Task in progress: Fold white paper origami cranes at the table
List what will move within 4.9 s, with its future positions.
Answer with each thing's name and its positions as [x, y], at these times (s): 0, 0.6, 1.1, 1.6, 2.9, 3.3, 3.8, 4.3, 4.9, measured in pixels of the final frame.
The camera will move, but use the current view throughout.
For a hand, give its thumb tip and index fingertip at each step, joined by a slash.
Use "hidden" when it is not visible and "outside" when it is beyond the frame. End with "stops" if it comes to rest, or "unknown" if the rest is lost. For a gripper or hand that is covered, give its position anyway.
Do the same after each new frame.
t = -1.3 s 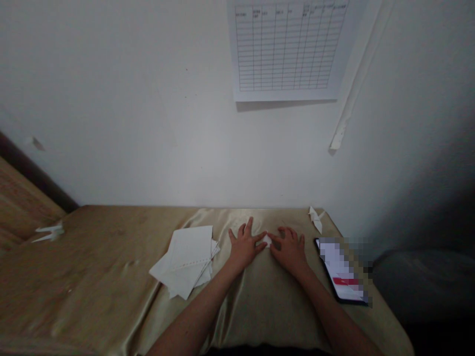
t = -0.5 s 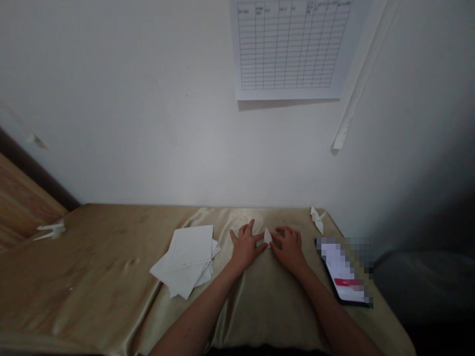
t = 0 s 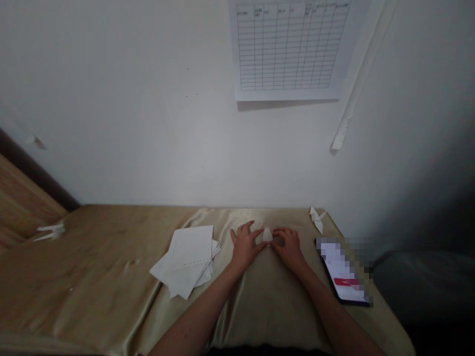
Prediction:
left hand: [266, 244]/[264, 231] [264, 242]/[264, 239] stops

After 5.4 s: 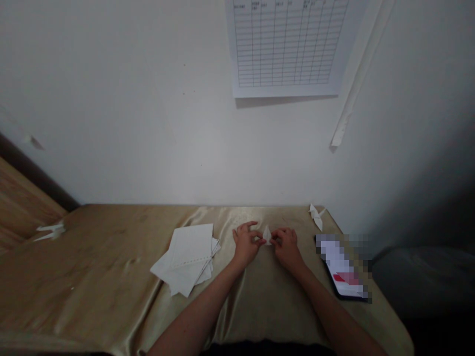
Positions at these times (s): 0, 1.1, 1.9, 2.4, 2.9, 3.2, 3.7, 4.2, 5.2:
right hand: [273, 241]/[270, 239] [274, 236]/[271, 230] [273, 237]/[272, 234] [271, 238]/[271, 236] [273, 237]/[272, 235] [274, 237]/[272, 234] [275, 236]/[279, 232] unknown

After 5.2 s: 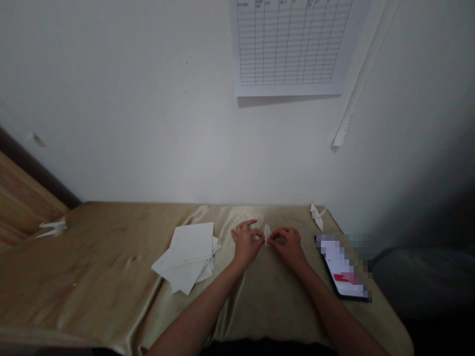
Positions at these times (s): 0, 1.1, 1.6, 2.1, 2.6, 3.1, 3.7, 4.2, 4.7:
left hand: [262, 238]/[264, 239] [267, 244]/[268, 239] [268, 243]/[269, 239] [269, 243]/[270, 230] [270, 243]/[271, 232] [271, 242]/[272, 234] [272, 242]/[268, 226] [269, 243]/[271, 236] [269, 240]/[270, 229]

